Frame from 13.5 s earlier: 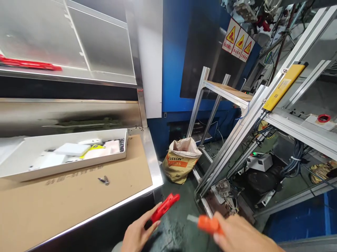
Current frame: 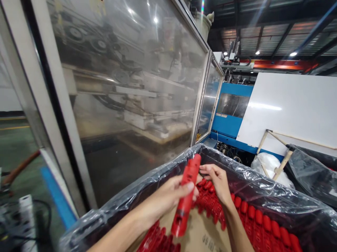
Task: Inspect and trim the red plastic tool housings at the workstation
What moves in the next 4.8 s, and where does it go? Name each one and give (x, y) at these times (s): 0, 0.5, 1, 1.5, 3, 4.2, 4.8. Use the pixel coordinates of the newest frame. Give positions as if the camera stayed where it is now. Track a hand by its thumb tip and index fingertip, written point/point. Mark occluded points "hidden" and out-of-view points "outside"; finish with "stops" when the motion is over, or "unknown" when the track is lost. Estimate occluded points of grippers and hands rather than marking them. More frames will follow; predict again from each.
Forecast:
red plastic tool housing: (186, 195) (163, 172) (176, 189) (181, 197) (172, 189) (167, 183) (179, 196)
red plastic tool housing: hidden hidden (198, 204) (195, 203) (188, 193) (181, 187) (193, 206)
red plastic tool housing: hidden hidden hidden hidden (208, 194) (189, 202) (197, 172)
left hand: (195, 184)/(198, 179) (168, 164)/(171, 153) (188, 192)/(191, 175) (198, 207)/(197, 192) (186, 197)/(194, 179) (181, 181)/(188, 168) (182, 220)/(195, 204)
right hand: (205, 169)/(199, 171) (183, 195)/(183, 193) (213, 179)/(208, 172) (206, 169)/(200, 161) (219, 162)/(212, 154) (218, 173)/(215, 167) (201, 166)/(198, 160)

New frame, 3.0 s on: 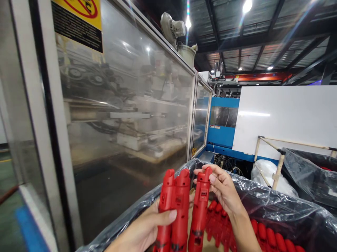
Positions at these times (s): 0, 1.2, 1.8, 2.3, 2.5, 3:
red plastic tool housing: (165, 209) (161, 204) (172, 215) (161, 201) (162, 201) hidden
red plastic tool housing: (181, 211) (175, 206) (186, 224) (173, 205) (173, 205) hidden
red plastic tool housing: (200, 209) (183, 221) (188, 189) (182, 221) (183, 224) hidden
red plastic tool housing: hidden (203, 208) (196, 212) (188, 203) (189, 204) hidden
left hand: (178, 215)/(188, 196) (174, 200)/(182, 186) (175, 239)/(189, 222) (177, 198)/(177, 193) (176, 199)/(176, 193) unknown
right hand: (208, 176)/(203, 169) (214, 187)/(211, 181) (193, 182)/(191, 176) (202, 235)/(200, 234) (215, 204)/(212, 198) (225, 186)/(219, 177)

